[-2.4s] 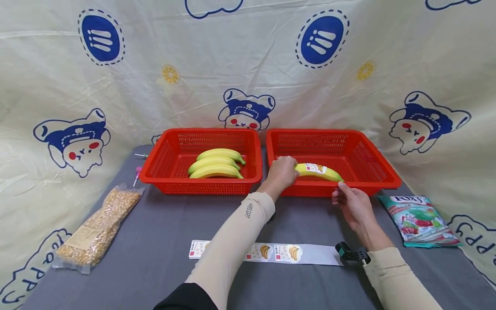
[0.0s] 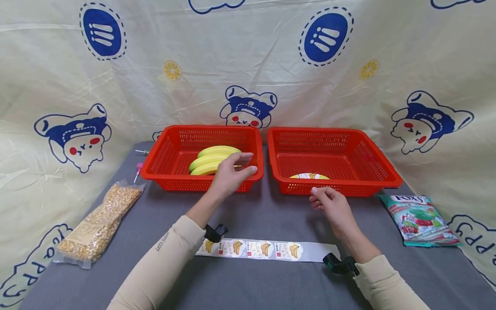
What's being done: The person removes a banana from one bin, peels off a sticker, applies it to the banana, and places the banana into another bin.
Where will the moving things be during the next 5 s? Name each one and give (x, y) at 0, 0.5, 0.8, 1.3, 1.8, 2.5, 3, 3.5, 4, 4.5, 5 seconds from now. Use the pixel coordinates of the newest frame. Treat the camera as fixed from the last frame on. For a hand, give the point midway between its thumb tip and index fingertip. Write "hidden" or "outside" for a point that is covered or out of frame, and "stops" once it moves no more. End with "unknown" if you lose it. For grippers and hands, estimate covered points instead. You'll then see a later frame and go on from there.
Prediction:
yellow banana with green stem: (214, 168) (214, 168) (214, 168) (214, 168) (214, 168) (218, 168) (221, 168) (222, 166) (221, 165) (218, 150) (211, 174)
left hand: (263, 162) (221, 156) (211, 152) (207, 152) (208, 156) (212, 167) (215, 170) (218, 166) (222, 161) (211, 150) (202, 175)
right hand: (320, 190) (281, 182) (269, 174) (263, 166) stops

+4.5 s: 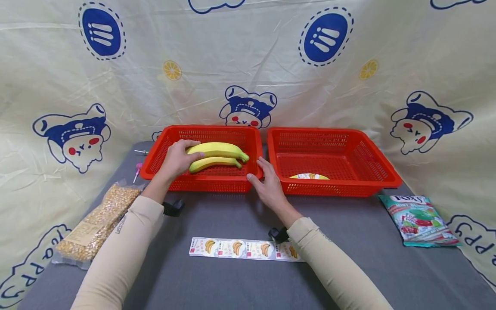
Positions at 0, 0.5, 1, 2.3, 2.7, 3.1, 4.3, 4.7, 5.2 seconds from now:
yellow banana with green stem: (218, 150) (211, 174) (227, 205) (253, 210) stops
left hand: (211, 150) (202, 175) (222, 202) (246, 207) (260, 218) (274, 237) (276, 251) stops
right hand: (261, 167) (261, 167) (261, 167) (263, 170) (281, 200) (295, 227) (298, 252) stops

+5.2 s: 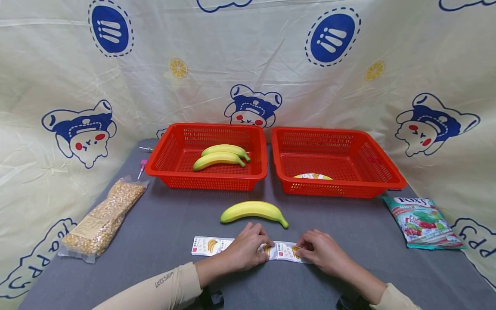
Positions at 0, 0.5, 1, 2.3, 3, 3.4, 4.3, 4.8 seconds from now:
white sticker with banana picture: (290, 251) (290, 252) (296, 242) (264, 227) (258, 206) stops
left hand: (280, 250) (280, 249) (284, 246) (264, 222) (259, 204) (258, 205) stops
right hand: (304, 249) (307, 250) (306, 240) (277, 225) (273, 208) (273, 208) stops

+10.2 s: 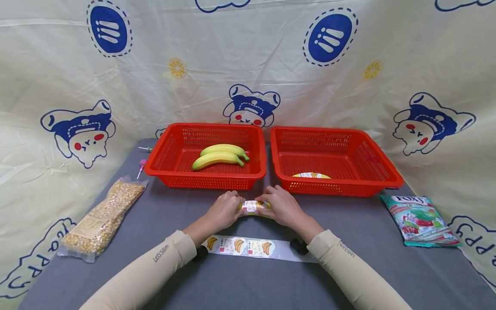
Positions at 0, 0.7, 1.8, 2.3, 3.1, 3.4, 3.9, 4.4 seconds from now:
right hand: (265, 207) (260, 207) (269, 208) (270, 208) (265, 207) (269, 208) (266, 208) (275, 210)

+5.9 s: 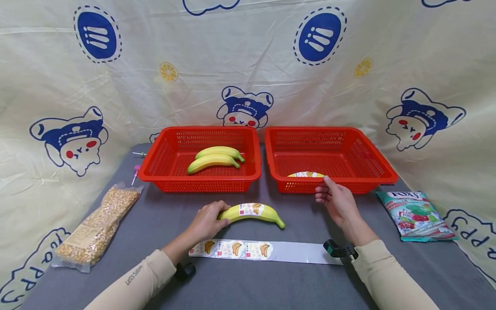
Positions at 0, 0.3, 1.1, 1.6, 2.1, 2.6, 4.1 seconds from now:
yellow banana with green stem: (250, 211) (250, 211) (304, 157) (321, 154) (315, 168) (313, 172) (313, 172)
white sticker with banana picture: (251, 209) (251, 210) (300, 156) (318, 152) (316, 167) (316, 172) (318, 174)
left hand: (240, 214) (239, 213) (285, 164) (305, 160) (304, 169) (304, 171) (235, 160)
right hand: (326, 180) (329, 178) (329, 179) (329, 179) (329, 179) (330, 180) (279, 185)

